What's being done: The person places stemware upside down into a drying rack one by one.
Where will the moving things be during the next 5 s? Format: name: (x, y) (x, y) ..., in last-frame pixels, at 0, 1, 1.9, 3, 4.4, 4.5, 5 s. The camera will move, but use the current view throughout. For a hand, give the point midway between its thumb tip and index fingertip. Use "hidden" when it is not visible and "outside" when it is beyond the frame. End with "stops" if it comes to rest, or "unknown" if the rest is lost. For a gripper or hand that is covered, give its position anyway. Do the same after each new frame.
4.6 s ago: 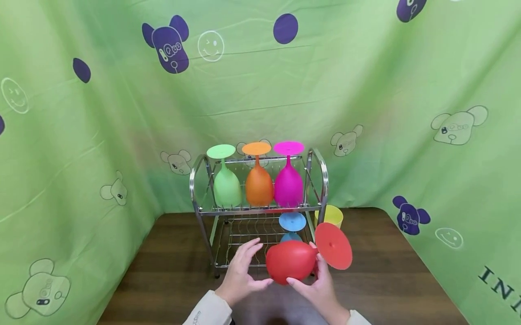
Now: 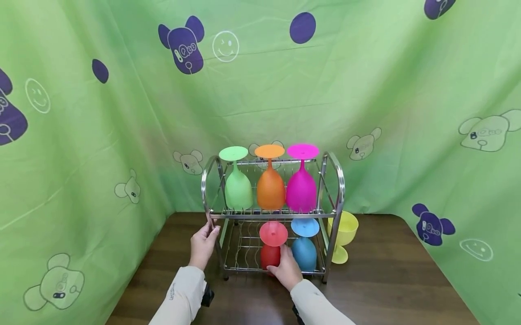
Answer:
yellow plastic wine glass: (344, 233) (344, 233) (344, 233) (344, 233) (344, 233) (346, 234) (350, 253)
left hand: (232, 225) (232, 225) (225, 233) (280, 265) (295, 303) (296, 303) (296, 291)
right hand: (285, 255) (288, 254) (313, 274) (368, 252) (359, 227) (362, 229) (366, 250)

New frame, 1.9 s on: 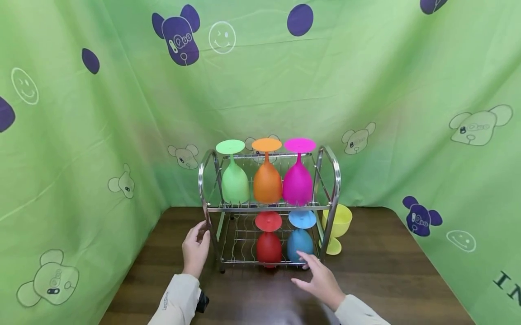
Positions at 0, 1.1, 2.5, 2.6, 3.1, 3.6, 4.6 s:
yellow plastic wine glass: (337, 226) (337, 226) (338, 225) (340, 227) (344, 245) (340, 257) (313, 280)
left hand: (222, 227) (277, 257) (292, 294) (292, 293) (292, 282) (306, 257) (319, 277)
right hand: (309, 266) (361, 243) (353, 220) (355, 222) (359, 241) (353, 257) (314, 278)

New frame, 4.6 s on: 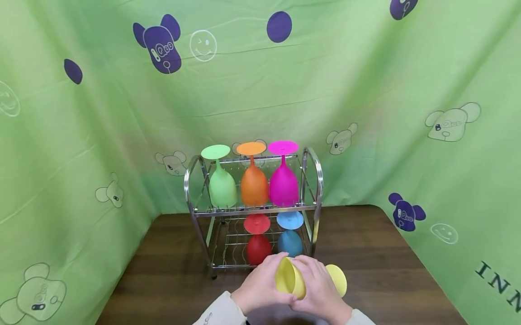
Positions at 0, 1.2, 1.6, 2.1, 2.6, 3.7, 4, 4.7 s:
yellow plastic wine glass: (300, 279) (277, 251) (285, 251) (279, 246) (261, 246) (230, 245) (228, 244) (225, 239)
left hand: (307, 276) (268, 260) (275, 260) (272, 256) (220, 232) (216, 214) stops
right hand: (302, 277) (301, 264) (299, 256) (296, 247) (278, 248) (246, 247) (243, 247) (242, 243)

